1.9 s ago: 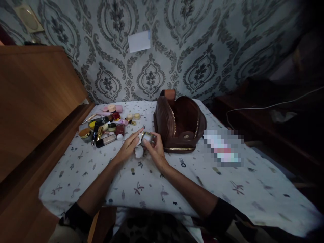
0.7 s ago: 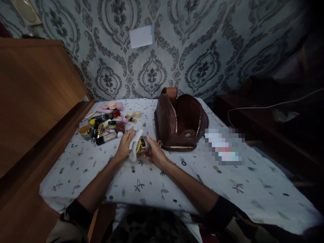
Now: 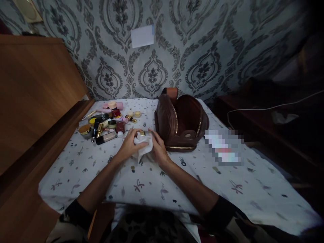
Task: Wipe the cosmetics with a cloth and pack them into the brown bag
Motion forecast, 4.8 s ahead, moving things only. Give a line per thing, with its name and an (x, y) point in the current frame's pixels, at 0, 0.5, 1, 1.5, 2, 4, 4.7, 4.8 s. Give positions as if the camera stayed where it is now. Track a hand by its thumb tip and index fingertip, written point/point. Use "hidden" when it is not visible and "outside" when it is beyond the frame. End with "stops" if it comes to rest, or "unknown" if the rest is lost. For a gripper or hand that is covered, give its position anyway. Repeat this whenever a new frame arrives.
frosted glass jar with gold lid: (143, 138) (144, 141) (145, 136) (142, 145) (145, 142) (135, 142) stops
white wiping cloth: (143, 145) (135, 145) (133, 135) (136, 134) (134, 136) (128, 127) (137, 134) (133, 136)
left hand: (147, 143)/(143, 131) (138, 133)/(141, 130) (133, 131)/(139, 126) (139, 136)/(144, 128) (138, 135)/(143, 130) (125, 125)/(129, 127) (140, 134)/(139, 137) (137, 131)/(137, 137)
right hand: (150, 133)/(147, 130) (149, 133)/(146, 132) (148, 134)/(148, 132) (146, 135)/(144, 131) (147, 134)/(145, 135) (137, 146)/(139, 136) stops

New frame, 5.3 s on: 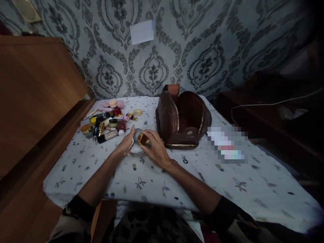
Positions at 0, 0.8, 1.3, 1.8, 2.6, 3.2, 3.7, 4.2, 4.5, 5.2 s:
frosted glass jar with gold lid: (139, 138) (141, 138) (138, 141) (138, 139) (144, 138) (139, 137) (184, 85) hidden hidden hidden
white wiping cloth: (133, 144) (136, 143) (133, 137) (132, 148) (138, 143) (131, 143) (132, 142) (133, 143) stops
left hand: (135, 126)/(140, 135) (138, 130)/(139, 134) (133, 126)/(140, 133) (135, 125)/(141, 130) (147, 142)/(146, 131) (135, 127)/(137, 130) (134, 126)/(134, 131) (138, 127)/(136, 133) (138, 127)/(136, 134) (138, 127)/(138, 133)
right hand: (141, 145)/(139, 132) (142, 143)/(142, 131) (138, 148)/(138, 134) (140, 146)/(139, 131) (146, 133)/(147, 132) (140, 142)/(141, 130) (181, 89)/(189, 75) (181, 117)/(173, 115) (179, 118)/(172, 114) (185, 87)/(180, 88)

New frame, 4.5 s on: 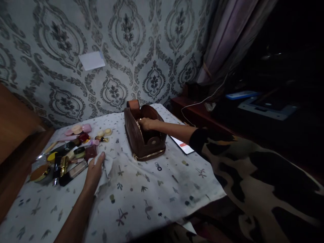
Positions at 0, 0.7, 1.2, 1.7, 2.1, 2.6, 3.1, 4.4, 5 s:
frosted glass jar with gold lid: (41, 175) (41, 175) (41, 175) (41, 175) (39, 175) (36, 176) (104, 168) (114, 163) (110, 161)
white wiping cloth: (105, 171) (106, 170) (99, 171) (92, 163) (45, 157) (35, 170) (97, 167) (108, 162) (103, 167)
left hand: (106, 152)/(106, 159) (106, 152)/(109, 157) (93, 152)/(97, 160) (93, 153)/(98, 159) (41, 161)/(46, 153) (43, 168)/(36, 168) (103, 162)/(104, 158) (108, 159)/(111, 152) (112, 167)/(107, 160)
right hand: (144, 130)/(138, 128) (136, 106)/(134, 107) (108, 167)/(112, 174) (110, 172)/(113, 178) (109, 173)/(113, 178) (109, 173)/(113, 178) (105, 184)/(106, 162) (116, 156)/(109, 158) (117, 155)/(109, 160)

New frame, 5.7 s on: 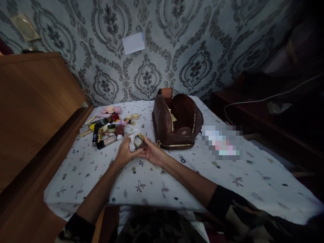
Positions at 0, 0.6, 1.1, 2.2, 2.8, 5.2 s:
left hand: (142, 147)/(136, 135) (137, 142)/(137, 137) (139, 145)/(135, 136) unknown

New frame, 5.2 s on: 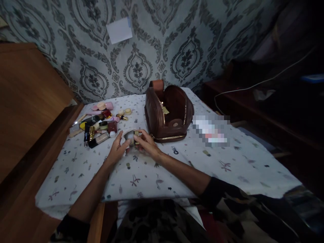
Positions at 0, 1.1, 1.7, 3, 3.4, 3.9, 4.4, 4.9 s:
frosted glass jar with gold lid: (133, 138) (131, 133) (170, 102) hidden hidden hidden hidden hidden
white wiping cloth: (125, 143) (123, 146) (127, 146) (133, 148) (134, 145) (126, 143) (112, 135) (100, 132)
left hand: (129, 139)/(127, 130) (129, 138)/(128, 134) (129, 137)/(130, 149) (137, 143)/(135, 153) (136, 142)/(135, 150) (129, 136)/(128, 144) (114, 129)/(118, 136) (102, 135)/(96, 131)
right hand: (132, 136)/(134, 133) (131, 139)/(135, 129) (170, 105)/(169, 95) (174, 98)/(181, 106) (162, 142)/(175, 149) (128, 147)/(135, 154) (121, 151)/(128, 155) (123, 152)/(129, 156)

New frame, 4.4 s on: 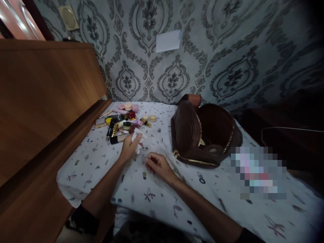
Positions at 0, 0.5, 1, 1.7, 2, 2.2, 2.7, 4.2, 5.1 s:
white wiping cloth: (137, 138) (124, 131) (127, 136) (127, 136) (127, 135) (128, 135) (102, 122) (135, 123) (123, 130)
small green jar with dark lid: (127, 126) (127, 126) (127, 126) (127, 126) (127, 126) (127, 126) (127, 126) hidden (128, 134)
left hand: (141, 134)/(141, 141) (126, 135)/(121, 129) (127, 140)/(124, 134) (127, 139)/(124, 133) (128, 139)/(125, 133) (128, 138)/(125, 133) (105, 122)/(106, 124) (133, 124)/(137, 122) (124, 130)/(127, 129)

